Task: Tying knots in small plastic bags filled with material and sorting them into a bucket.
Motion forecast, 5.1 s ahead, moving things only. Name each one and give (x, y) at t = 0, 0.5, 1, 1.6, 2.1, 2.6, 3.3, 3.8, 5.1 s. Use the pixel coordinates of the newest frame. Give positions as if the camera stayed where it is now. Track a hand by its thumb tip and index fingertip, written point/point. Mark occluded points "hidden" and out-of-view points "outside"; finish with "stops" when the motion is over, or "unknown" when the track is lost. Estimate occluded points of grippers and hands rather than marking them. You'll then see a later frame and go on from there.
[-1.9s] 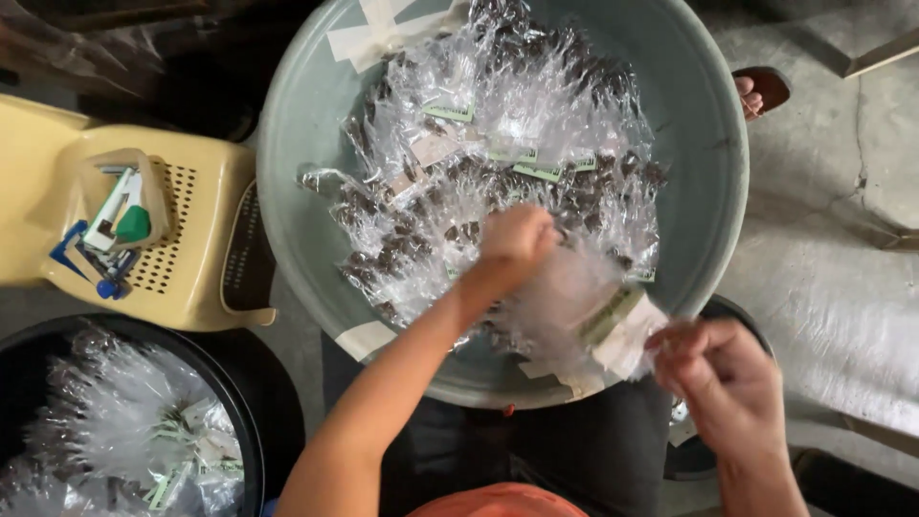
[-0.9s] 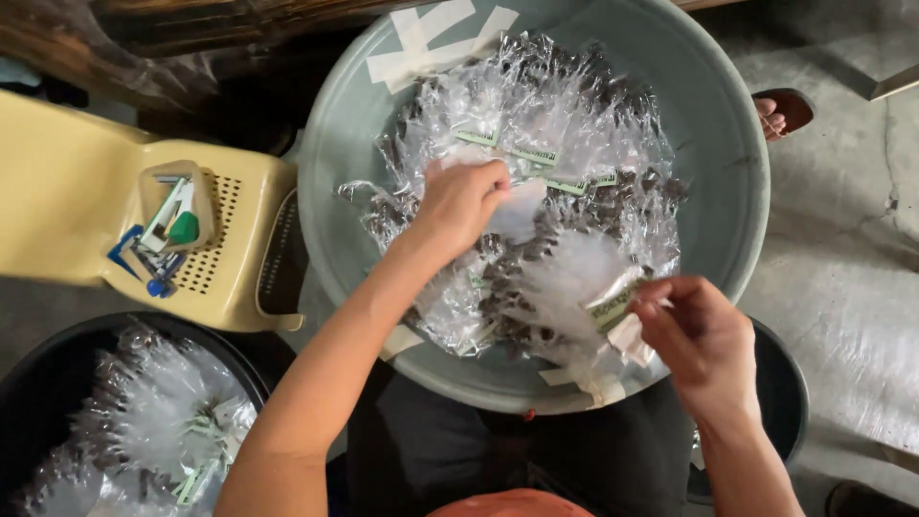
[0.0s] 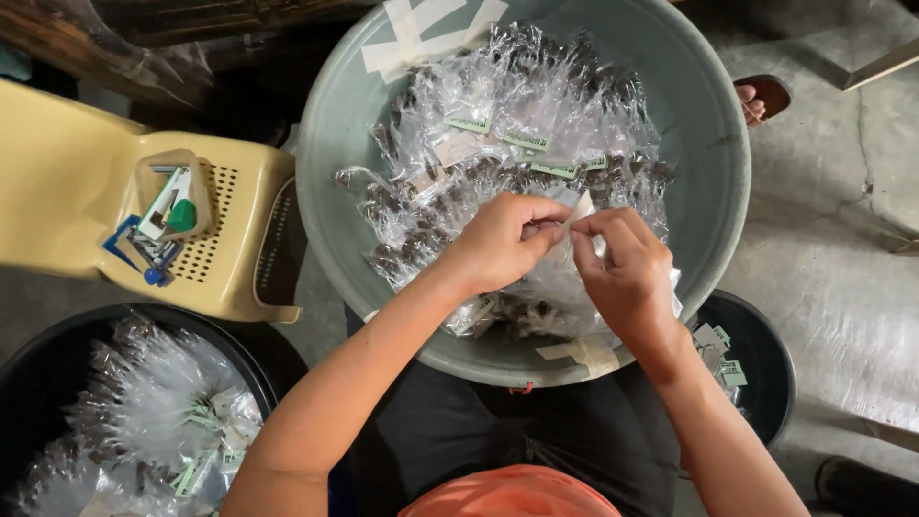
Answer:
bundle of labeled clear plastic packets: (553, 294) (560, 290) (549, 241) (558, 246) (554, 276) (564, 290) (555, 246) (565, 238) (543, 281)
clear plastic packet with paper label: hidden hidden (445, 129) (449, 134) (545, 203) (575, 198) hidden hidden hidden
left hand: (562, 231)/(579, 220) (588, 251)/(581, 245) (652, 235)/(649, 218) (438, 152)/(447, 148) (545, 221)/(555, 197) (578, 235)/(584, 229) (617, 221)/(612, 217) (483, 162)/(483, 145) (537, 201)/(556, 187)
right hand: (582, 228)/(581, 231) (594, 252)/(591, 241) (678, 251)/(677, 249) (637, 289)/(635, 281) (586, 227)/(586, 228) (587, 235)/(588, 230) (663, 251)/(663, 251) (634, 282)/(634, 279) (556, 200)/(558, 201)

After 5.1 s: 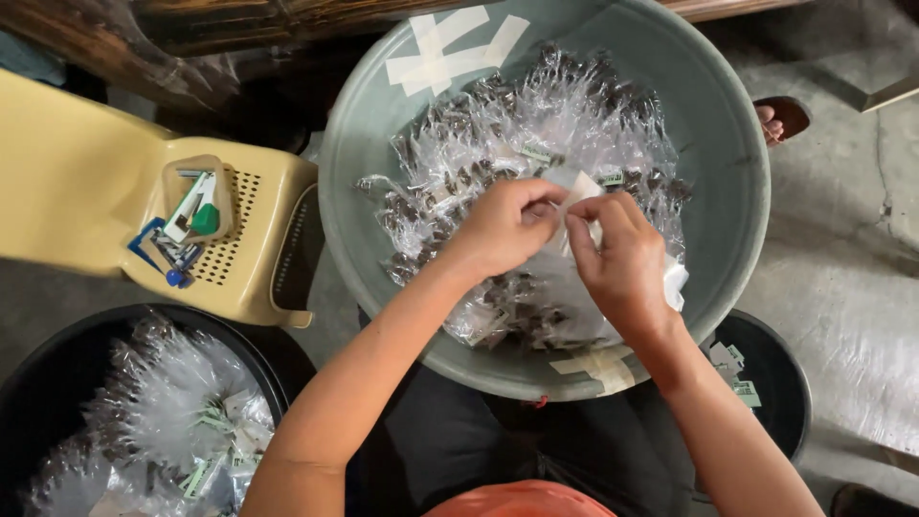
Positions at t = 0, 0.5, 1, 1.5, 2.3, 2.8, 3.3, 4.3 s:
bundle of labeled clear plastic packets: (560, 294) (560, 308) (549, 294) (512, 300) (528, 298) (498, 262) (533, 294) (498, 294)
left hand: (556, 215)/(576, 202) (570, 226)/(565, 226) (586, 300)/(572, 167) (576, 271)/(576, 279) (568, 264)/(574, 267) (556, 240)/(567, 213) (524, 229)/(534, 249) (552, 253)/(563, 257)
right hand: (575, 215)/(577, 216) (574, 229)/(577, 216) (613, 197)/(616, 196) (561, 206)/(569, 192) (577, 238)/(570, 240) (575, 234)/(569, 236) (575, 244)/(576, 212) (574, 240)/(573, 237)

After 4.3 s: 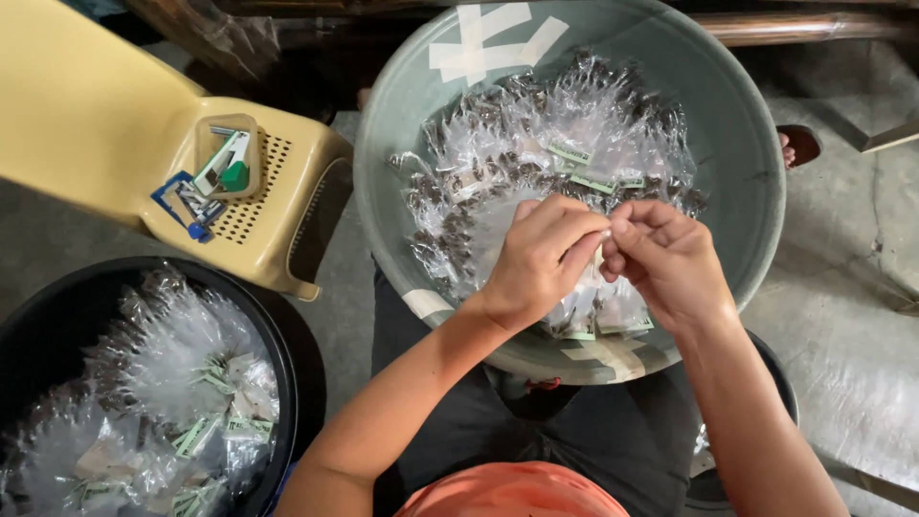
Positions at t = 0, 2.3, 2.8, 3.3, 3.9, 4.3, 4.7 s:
bundle of labeled clear plastic packets: (538, 266) (80, 451) hidden hidden hidden (86, 370) (86, 370)
clear plastic tie strip: hidden hidden hidden (697, 411) (690, 413) (726, 330) (621, 252)
left hand: (600, 227)/(612, 230) (185, 404)/(167, 410) unknown
right hand: (614, 222)/(612, 221) (629, 250)/(634, 241) (764, 387)/(764, 385) (662, 429)/(680, 414) (710, 417)/(712, 422) (723, 370)/(708, 362) (653, 267)/(653, 259)

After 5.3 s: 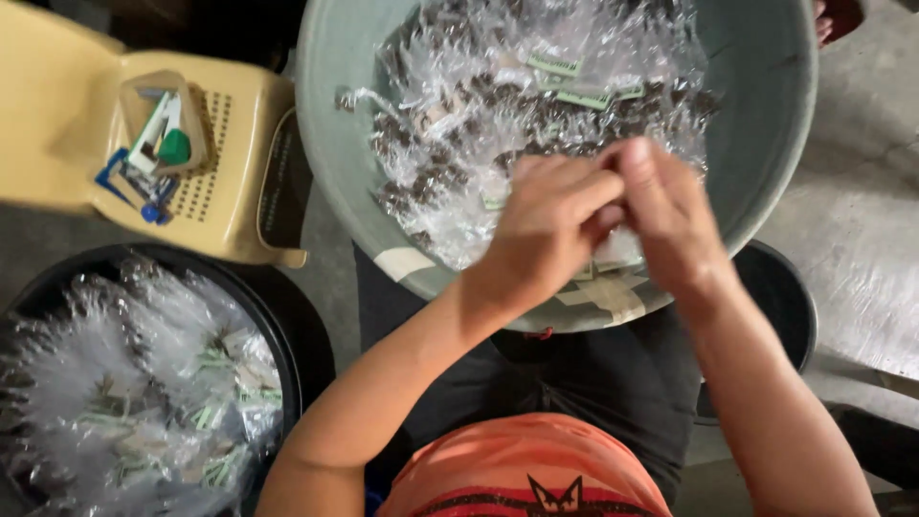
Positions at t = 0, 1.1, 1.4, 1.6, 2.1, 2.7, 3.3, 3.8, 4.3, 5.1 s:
bundle of labeled clear plastic packets: hidden (550, 226) (553, 230) (558, 228) (569, 157) (600, 217) (577, 205) (609, 241) (609, 224) (594, 238)
clear plastic tie strip: (620, 180) (722, 206) (703, 208) (699, 214) (666, 209) (614, 177) (567, 165) (693, 195) (695, 237) (613, 172)
left hand: (624, 217)/(625, 210) (549, 241)/(546, 245) (573, 222)/(557, 238) (548, 259)/(551, 249) (554, 156)/(555, 154) (594, 186)/(620, 165) (470, 106)/(479, 115) (671, 200)/(678, 192) (493, 186)/(499, 197) (594, 196)/(620, 161)
right hand: (640, 147)/(595, 180) (722, 211)/(728, 214) (708, 210)/(712, 215) (704, 214)/(710, 218) (668, 210)/(675, 204) (619, 180)/(622, 180) (649, 211)/(650, 217) (693, 205)/(687, 197) (731, 207)/(724, 213) (626, 173)/(627, 172)

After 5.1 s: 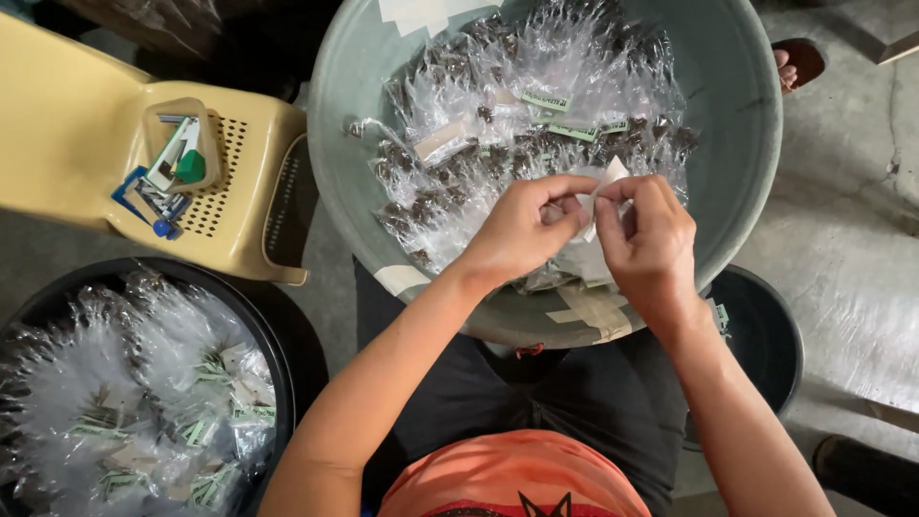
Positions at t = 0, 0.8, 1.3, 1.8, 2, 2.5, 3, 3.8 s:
bundle of labeled clear plastic packets: (582, 258) (598, 246) (617, 253) (594, 239) (575, 254) (580, 258) (608, 246) (606, 244)
clear plastic tie strip: (597, 198) (635, 193) (711, 252) (622, 220) (582, 204) (586, 201) (658, 202) (644, 223)
clear plastic packet with paper label: hidden hidden (493, 250) (508, 169) (562, 197) (577, 222) hidden hidden
left hand: (580, 219)/(602, 188) (620, 185)/(633, 187) (471, 247)/(484, 262) (492, 177)/(502, 181) (544, 188)/(557, 182) (577, 208)/(580, 199) (651, 207)/(655, 204) (491, 184)/(498, 202)
right hand: (609, 199)/(610, 199) (634, 207)/(642, 191) (757, 227)/(759, 227) (616, 225)/(621, 216) (587, 204)/(587, 203) (587, 206)/(588, 198) (661, 211)/(665, 201) (649, 223)/(653, 217)

